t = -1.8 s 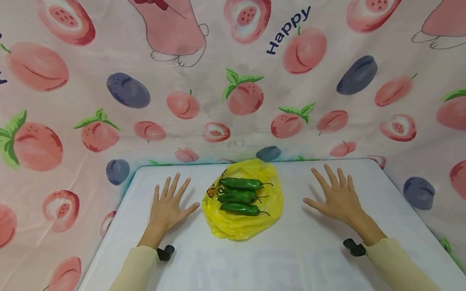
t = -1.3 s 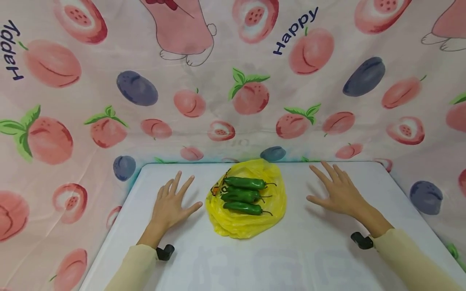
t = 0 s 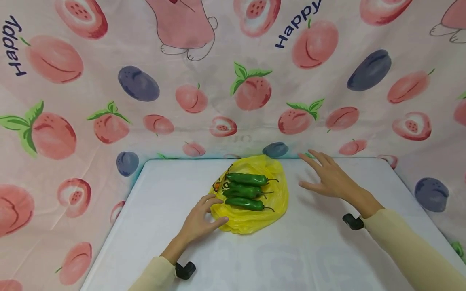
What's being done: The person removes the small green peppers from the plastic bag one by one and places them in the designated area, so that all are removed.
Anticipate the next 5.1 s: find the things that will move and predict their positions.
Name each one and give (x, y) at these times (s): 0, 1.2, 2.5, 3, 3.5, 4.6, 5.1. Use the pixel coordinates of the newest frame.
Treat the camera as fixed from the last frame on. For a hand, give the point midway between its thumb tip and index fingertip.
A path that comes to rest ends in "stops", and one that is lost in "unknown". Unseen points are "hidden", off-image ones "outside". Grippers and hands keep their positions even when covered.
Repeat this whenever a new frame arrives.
small green pepper: (248, 179) (248, 179) (245, 178) (245, 179) (245, 179) (250, 171) (250, 167)
right hand: (301, 170) (267, 167) (248, 177) (247, 179) (247, 181) (250, 173) (251, 170)

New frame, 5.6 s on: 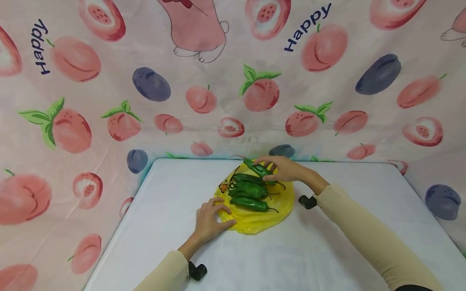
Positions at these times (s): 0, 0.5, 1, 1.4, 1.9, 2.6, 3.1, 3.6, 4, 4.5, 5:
small green pepper: (259, 169) (264, 170) (274, 169) (285, 169) (300, 169) (312, 168) (314, 168) (313, 168) (312, 170) (309, 173) (308, 176)
right hand: (260, 172) (264, 172) (273, 171) (284, 170) (298, 169) (310, 169) (313, 168) (311, 168) (310, 169) (307, 172) (307, 174)

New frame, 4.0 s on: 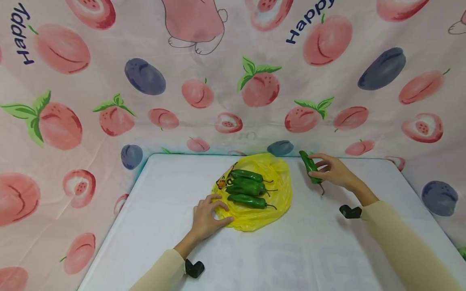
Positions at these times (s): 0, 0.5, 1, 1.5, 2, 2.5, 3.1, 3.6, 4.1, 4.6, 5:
right hand: (309, 166) (306, 168) (305, 170) (305, 172) (305, 172) (305, 172) (308, 171) (307, 164) (304, 159) (300, 159) (294, 158)

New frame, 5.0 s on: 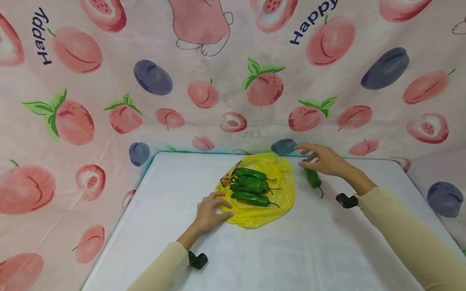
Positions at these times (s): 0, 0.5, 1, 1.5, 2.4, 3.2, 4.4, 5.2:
right hand: (297, 157) (286, 156) (275, 158) (263, 162) (251, 168) (251, 173) (251, 176) (256, 174)

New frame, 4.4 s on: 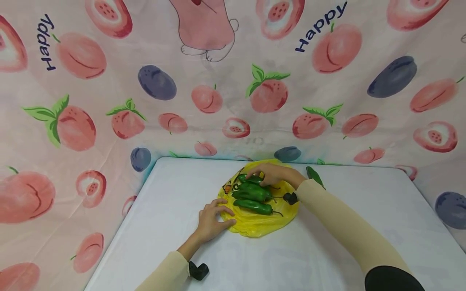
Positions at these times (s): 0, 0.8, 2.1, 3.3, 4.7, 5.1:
small green pepper: (253, 179) (257, 179) (259, 170) (279, 170) (332, 170) (334, 171)
right hand: (254, 182) (259, 180) (262, 173) (280, 172) (332, 173) (335, 173)

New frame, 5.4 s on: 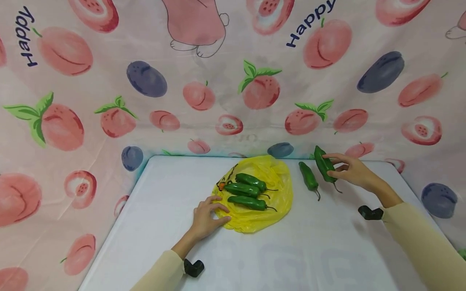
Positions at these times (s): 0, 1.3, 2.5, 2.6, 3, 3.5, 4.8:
small green pepper: (325, 165) (319, 174) stops
right hand: (325, 166) (319, 173) (318, 174) (318, 174) (319, 171) (322, 165) (306, 156)

